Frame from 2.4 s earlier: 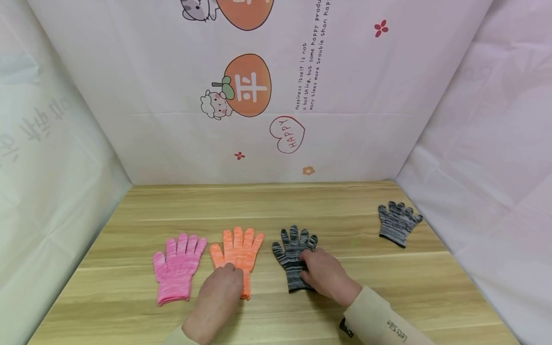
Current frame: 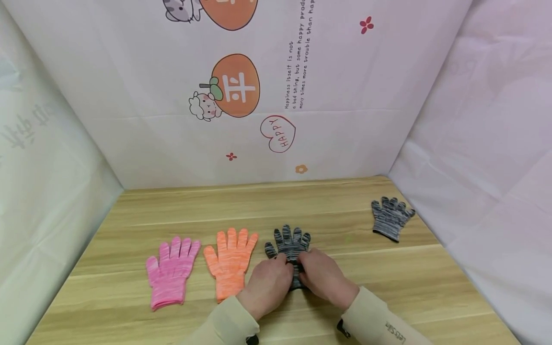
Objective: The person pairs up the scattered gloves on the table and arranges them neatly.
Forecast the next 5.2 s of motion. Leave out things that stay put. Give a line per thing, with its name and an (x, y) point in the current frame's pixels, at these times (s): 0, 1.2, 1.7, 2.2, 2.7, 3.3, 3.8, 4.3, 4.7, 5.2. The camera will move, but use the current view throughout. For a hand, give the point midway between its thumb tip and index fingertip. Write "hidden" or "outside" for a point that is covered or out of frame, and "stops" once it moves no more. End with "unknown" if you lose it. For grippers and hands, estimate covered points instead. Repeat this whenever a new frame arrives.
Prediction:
right hand: (306, 272) (322, 248) (357, 230) (390, 222) (405, 227) (403, 232) (402, 234) (404, 229) (404, 228) (400, 224)

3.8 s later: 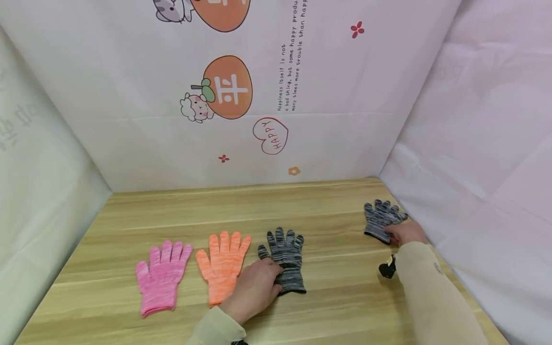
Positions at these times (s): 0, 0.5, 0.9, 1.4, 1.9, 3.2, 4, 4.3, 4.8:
gray and black striped knit glove: (382, 220) (384, 221) (384, 221) (378, 221) (358, 220) (309, 232) (286, 248) (285, 251) (285, 254)
left hand: (287, 280) (287, 280) (287, 280) (287, 280) (287, 278) (285, 264) (278, 251) (279, 253) (280, 258)
right hand: (393, 234) (395, 230) (395, 228) (391, 225) (373, 222) (327, 231) (301, 248) (300, 250) (300, 256)

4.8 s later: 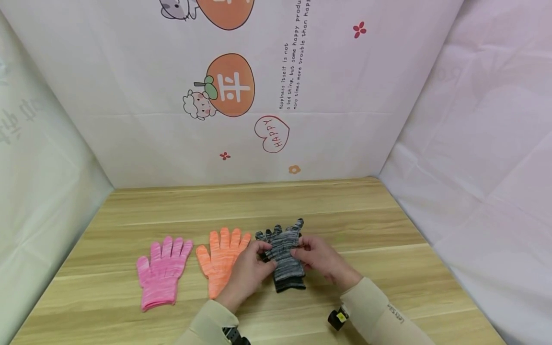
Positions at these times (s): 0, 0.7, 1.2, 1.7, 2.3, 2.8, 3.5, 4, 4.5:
left hand: (280, 255) (281, 263) (280, 265) (292, 274) (297, 287) stops
right hand: (300, 253) (301, 262) (302, 263) (302, 263) (303, 263) (303, 250) (308, 247) (310, 233) (304, 228)

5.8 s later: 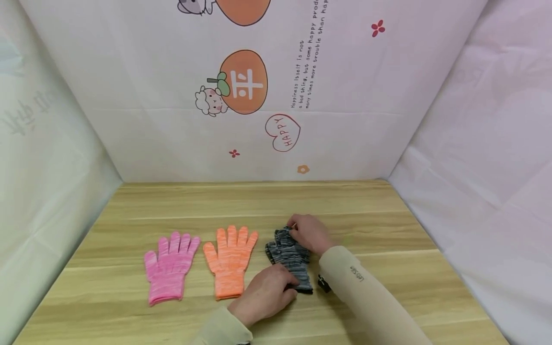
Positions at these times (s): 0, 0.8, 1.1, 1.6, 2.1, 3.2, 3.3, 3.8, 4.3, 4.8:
right hand: (294, 229) (291, 226) (283, 231) (284, 234) (283, 231) (276, 244) (276, 244) (275, 241) (275, 242) (297, 260)

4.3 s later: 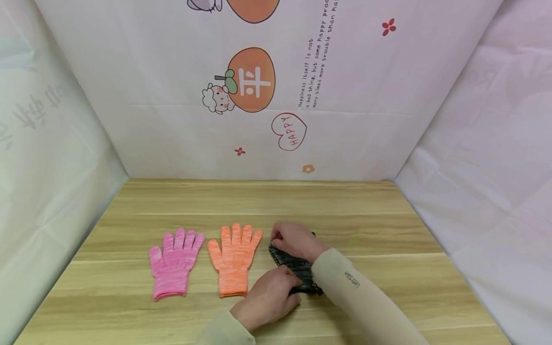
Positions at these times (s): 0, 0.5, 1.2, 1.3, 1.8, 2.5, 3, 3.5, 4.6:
left hand: (307, 293) (305, 292) (283, 258) (282, 255) (283, 252) (281, 254) (281, 258) (288, 266) (288, 247)
right hand: (279, 242) (301, 261) (303, 280) (303, 280) (302, 280) (303, 280) (303, 281) stops

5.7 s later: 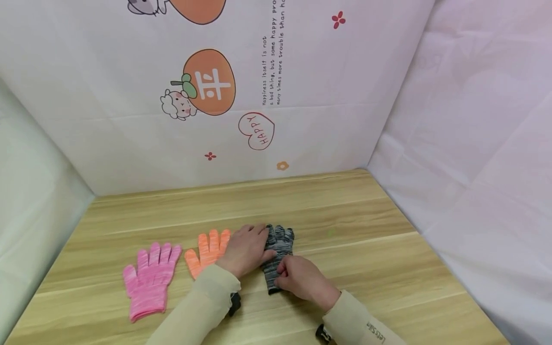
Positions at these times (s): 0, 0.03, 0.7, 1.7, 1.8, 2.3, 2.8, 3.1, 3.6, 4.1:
left hand: (277, 242) (277, 242) (280, 236) (286, 226) (286, 226) (289, 233) (288, 229) (282, 238) (281, 266) (281, 275)

